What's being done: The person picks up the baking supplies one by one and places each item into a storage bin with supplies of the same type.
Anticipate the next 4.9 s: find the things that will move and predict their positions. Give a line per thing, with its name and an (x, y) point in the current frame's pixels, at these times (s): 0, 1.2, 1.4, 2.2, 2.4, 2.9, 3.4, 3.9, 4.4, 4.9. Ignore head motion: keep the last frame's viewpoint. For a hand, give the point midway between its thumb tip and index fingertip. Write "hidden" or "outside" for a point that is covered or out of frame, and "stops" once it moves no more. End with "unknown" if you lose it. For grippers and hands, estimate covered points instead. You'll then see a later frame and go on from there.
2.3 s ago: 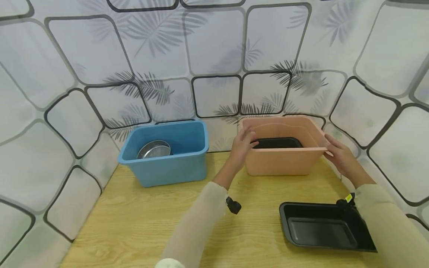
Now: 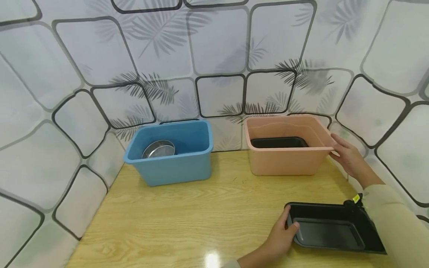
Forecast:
black rectangular loaf pan: (334, 227) (330, 224) (330, 227) (303, 204) (297, 198) (280, 174) (280, 157) (285, 138) (281, 133) (280, 132)
left hand: (294, 212) (289, 208) (286, 208) (261, 192) (255, 187) (241, 170) (239, 154) (245, 134) (247, 127) (248, 124)

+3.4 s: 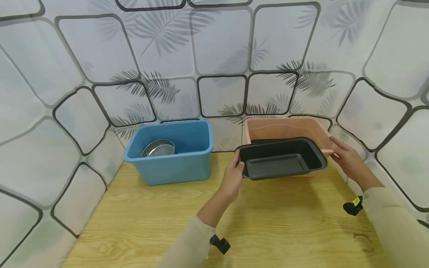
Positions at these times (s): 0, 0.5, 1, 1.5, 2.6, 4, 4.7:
black rectangular loaf pan: (281, 158) (286, 139) (282, 134) (281, 133) (279, 138) (281, 142) (279, 144)
left hand: (240, 154) (246, 135) (248, 127) (249, 125) (257, 127) (259, 123) (251, 120)

